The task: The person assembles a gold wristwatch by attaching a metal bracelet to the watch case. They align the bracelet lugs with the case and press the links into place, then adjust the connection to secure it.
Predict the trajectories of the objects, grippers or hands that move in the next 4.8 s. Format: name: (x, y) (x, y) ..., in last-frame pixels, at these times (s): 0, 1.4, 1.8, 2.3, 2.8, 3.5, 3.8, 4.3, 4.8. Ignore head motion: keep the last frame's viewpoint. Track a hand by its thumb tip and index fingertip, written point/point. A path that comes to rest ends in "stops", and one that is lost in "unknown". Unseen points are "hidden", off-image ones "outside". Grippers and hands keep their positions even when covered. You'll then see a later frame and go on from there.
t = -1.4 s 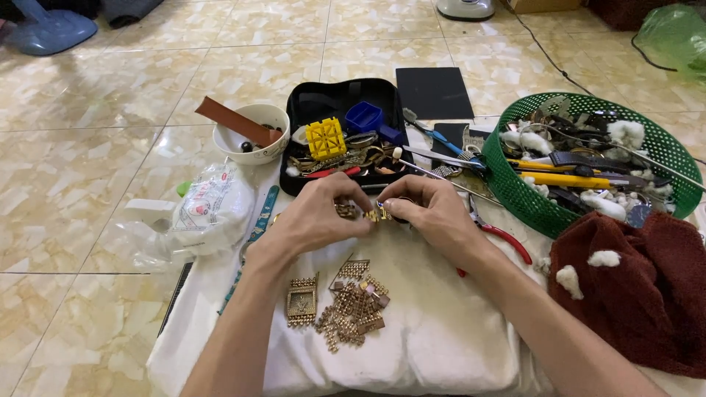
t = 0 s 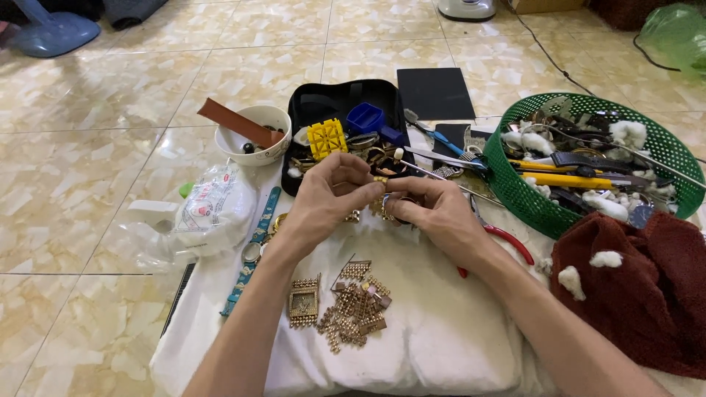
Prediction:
left hand: (382, 191)/(372, 171) (371, 196)/(379, 191) (374, 198)/(381, 191) (378, 200)/(381, 192) (380, 202)/(382, 196) (383, 209)/(381, 199) stops
right hand: (391, 207)/(380, 185) (394, 202)/(386, 189) (394, 199)/(393, 184) (393, 200)/(393, 183) (394, 197)/(392, 177) (384, 209)/(384, 179) (385, 210)/(386, 179) (388, 213)/(392, 189) (393, 217)/(393, 188)

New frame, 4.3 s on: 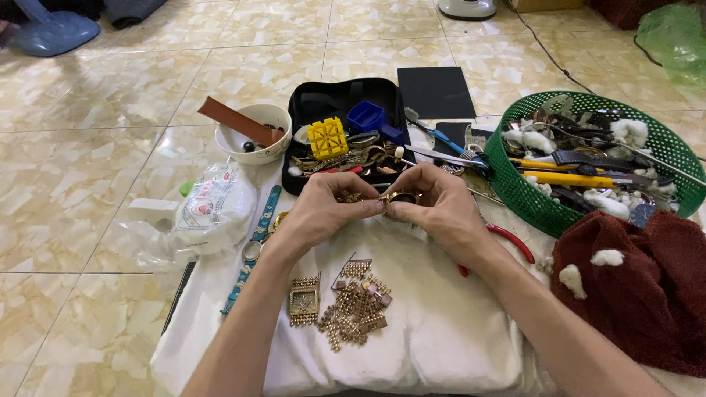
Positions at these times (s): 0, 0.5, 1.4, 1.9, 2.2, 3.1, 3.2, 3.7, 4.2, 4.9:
gold metal watch bracelet: (354, 197) (361, 199) (374, 204) (380, 204) (382, 202) (374, 208) (374, 208) (374, 209) (378, 206) (383, 203)
left hand: (381, 208)/(378, 199) (380, 210)/(380, 198) (375, 191)/(378, 194) (386, 193)/(387, 199) (387, 194)/(389, 199) (387, 189)/(389, 199) (386, 186)/(389, 199) (385, 189)/(389, 196) (384, 187)/(389, 198) (383, 207)/(391, 197)
right hand: (388, 211)/(392, 187) (393, 215)/(393, 186) (395, 203)/(390, 178) (401, 196)/(394, 175) stops

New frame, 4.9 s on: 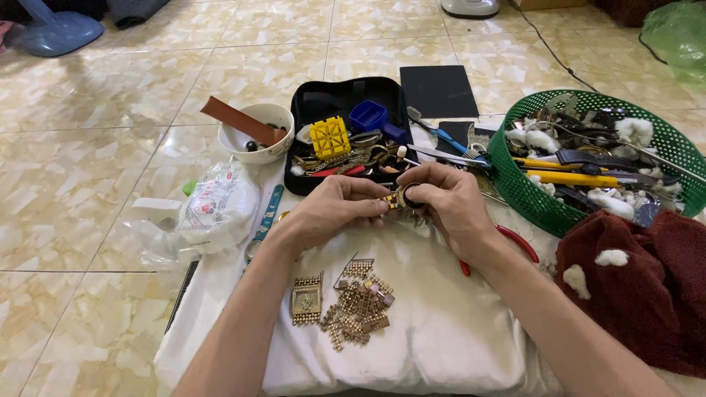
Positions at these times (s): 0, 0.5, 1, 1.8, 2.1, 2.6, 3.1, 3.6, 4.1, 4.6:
round gold watch case with dark dial: (411, 195) (410, 196) (409, 196) (410, 196) (409, 196) (410, 197) (412, 193) (404, 181) (409, 173) (413, 172)
left hand: (385, 206)/(393, 197) (385, 209)/(391, 197) (387, 210)/(391, 200) (387, 207)/(393, 199) (387, 206)/(393, 198) (386, 207)/(392, 198) (379, 206)/(389, 196) (382, 191)/(390, 179) (375, 179)/(384, 182) (378, 185)/(386, 182)
right hand: (407, 195)/(398, 178) (406, 197)/(397, 180) (405, 197)/(396, 181) (404, 196)/(397, 181) (404, 197)/(397, 180) (404, 198)/(396, 181) (408, 193)/(401, 175) (409, 196)/(403, 163) (412, 174)/(415, 159) (410, 181)/(414, 156)

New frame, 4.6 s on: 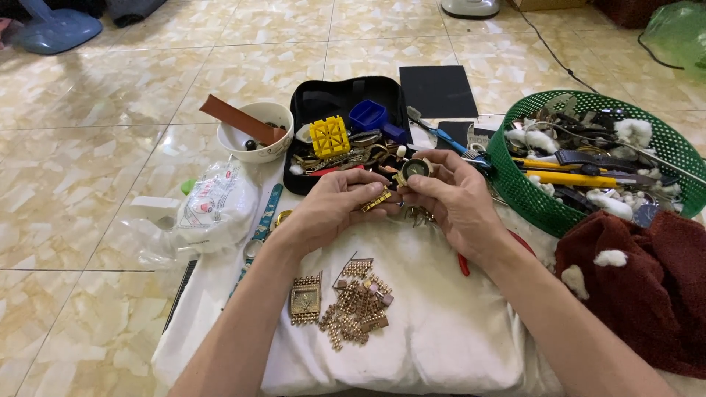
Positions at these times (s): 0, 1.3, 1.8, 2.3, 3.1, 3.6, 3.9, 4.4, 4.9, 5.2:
round gold watch case with dark dial: (415, 171) (408, 188) (408, 191) (405, 194) (405, 194) (407, 193) (405, 192) (406, 191) (412, 188) (412, 188)
right hand: (411, 180)/(416, 155) (404, 188)/(406, 172) (398, 194)/(401, 177) (396, 200)/(397, 182) (398, 202)/(396, 184) (398, 200)/(397, 181) (397, 200)/(396, 181) (396, 199)/(396, 180) (401, 193)/(398, 176) (405, 190)/(402, 177)

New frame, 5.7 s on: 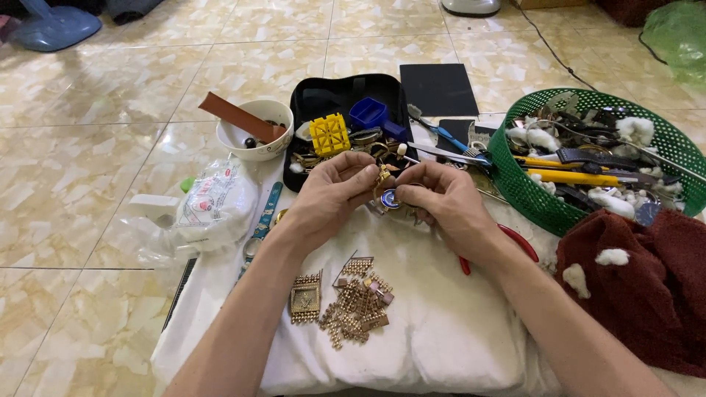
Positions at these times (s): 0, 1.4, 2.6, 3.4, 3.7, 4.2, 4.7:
round gold watch case with dark dial: (409, 192) (417, 198) (421, 191) (428, 194) (453, 188) hidden hidden
gold metal watch bracelet: (382, 176) (389, 186) (387, 190) (365, 183) (366, 200) (367, 231) (354, 243)
small gold end link: hidden hidden hidden (413, 209) (413, 209) (413, 211) (421, 195)
left hand: (376, 167)/(374, 161) (390, 188)/(390, 176) (387, 186)/(390, 181) (363, 174)/(376, 168) (374, 196)/(388, 203) (370, 204)/(388, 208) (376, 202)/(387, 203)
right hand: (398, 194)/(396, 182) (400, 182)/(394, 180) (408, 179)/(404, 169) (418, 183)/(412, 173) (441, 167)/(432, 156) (424, 218)/(411, 206) (417, 209)/(411, 197)

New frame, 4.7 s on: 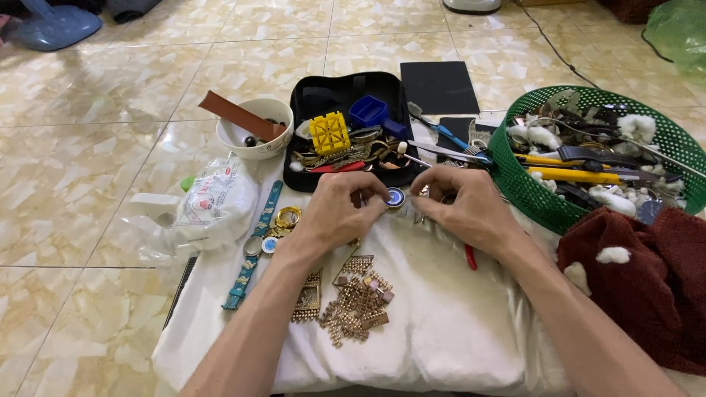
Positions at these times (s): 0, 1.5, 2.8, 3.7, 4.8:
round gold watch case with dark dial: hidden (430, 236) (438, 192) (426, 188) (425, 191)
small gold end link: (421, 193) (400, 191) (401, 195) stops
left hand: (376, 201)/(388, 201) (400, 203)/(397, 186) (401, 206)/(399, 188) (402, 206)/(400, 189) (405, 210)/(402, 193)
right hand: (418, 208)/(411, 196) (414, 214)/(407, 205) (434, 173)/(428, 167) (415, 199)/(411, 178) (406, 201)/(412, 183)

